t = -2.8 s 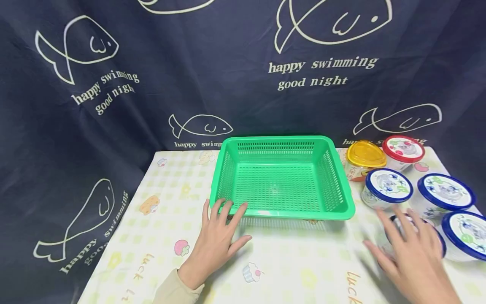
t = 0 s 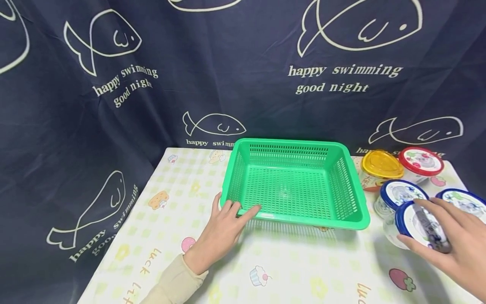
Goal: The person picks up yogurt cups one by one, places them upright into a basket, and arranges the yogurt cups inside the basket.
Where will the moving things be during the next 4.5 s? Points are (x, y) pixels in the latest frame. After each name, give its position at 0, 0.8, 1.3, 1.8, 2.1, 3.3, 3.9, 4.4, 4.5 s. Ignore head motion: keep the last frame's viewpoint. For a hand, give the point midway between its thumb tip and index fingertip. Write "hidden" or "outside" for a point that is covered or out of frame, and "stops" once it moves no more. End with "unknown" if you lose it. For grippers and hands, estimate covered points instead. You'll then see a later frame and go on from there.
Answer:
blue-lidded yogurt cup: (419, 226) (413, 200) (397, 189) (383, 179) (375, 176) (347, 166) (337, 164) (332, 162) (331, 163)
right hand: (413, 220) (407, 194) (392, 184) (380, 178) (373, 174) (344, 163) (336, 162) (332, 159) (330, 160)

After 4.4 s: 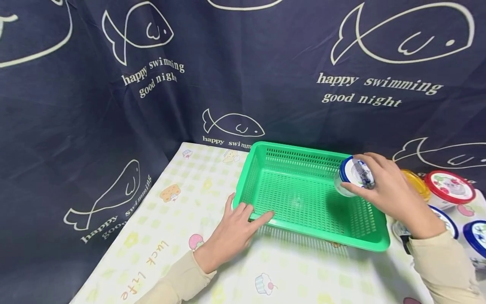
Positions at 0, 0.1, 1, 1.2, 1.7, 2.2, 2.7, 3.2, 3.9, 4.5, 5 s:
blue-lidded yogurt cup: (355, 176) (353, 176) (345, 177) (343, 177) (340, 179) stops
right hand: (355, 173) (353, 173) (344, 176) (341, 179) (338, 179) (338, 180) (367, 177) (397, 180) (433, 197) (441, 211) (472, 235)

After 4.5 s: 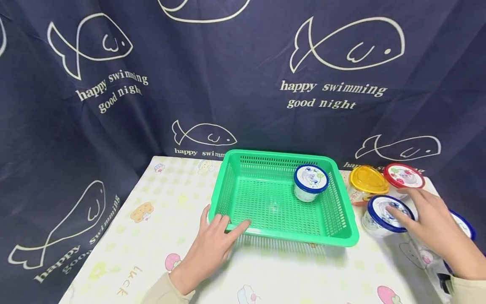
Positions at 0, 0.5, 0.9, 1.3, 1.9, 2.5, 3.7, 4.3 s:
right hand: (399, 201) (425, 219) (434, 230) (443, 237) (444, 244) (445, 246) (456, 248) (448, 247)

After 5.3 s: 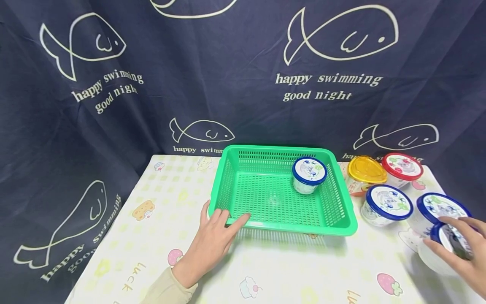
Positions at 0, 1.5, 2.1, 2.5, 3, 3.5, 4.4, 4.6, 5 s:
blue-lidded yogurt cup: (446, 247) (428, 228) (416, 220) (410, 214) (401, 205) (386, 193) (347, 185) (340, 184) (330, 184)
right hand: (440, 226) (414, 214) (404, 207) (397, 203) (390, 197) (374, 187) (334, 185) (328, 185) (319, 184)

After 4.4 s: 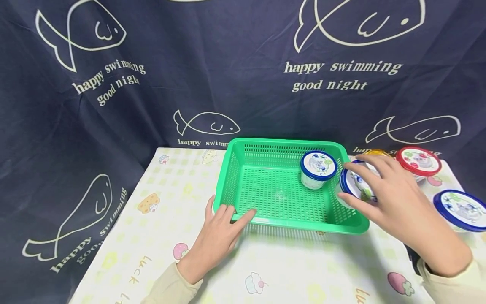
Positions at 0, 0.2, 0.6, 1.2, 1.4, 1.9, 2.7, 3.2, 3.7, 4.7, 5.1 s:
blue-lidded yogurt cup: (361, 185) (353, 184) (342, 183) (328, 191) (326, 196) (325, 198) (322, 203) stops
right hand: (346, 184) (339, 184) (329, 183) (317, 189) (315, 192) (314, 195) (312, 198) (328, 196) (351, 191) (442, 182) (456, 185)

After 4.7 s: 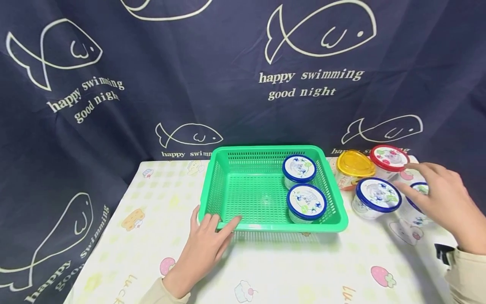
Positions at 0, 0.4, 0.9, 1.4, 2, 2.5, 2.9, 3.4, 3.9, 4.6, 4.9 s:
blue-lidded yogurt cup: (418, 203) (418, 203) (418, 203) (418, 203) (418, 203) (422, 203) (420, 203) (427, 198) (433, 194) (414, 191) (405, 192)
right hand: (408, 176) (421, 178) (424, 180) (426, 182) (422, 186) (418, 188) (418, 188) (427, 183) (432, 179) (406, 179) (394, 185)

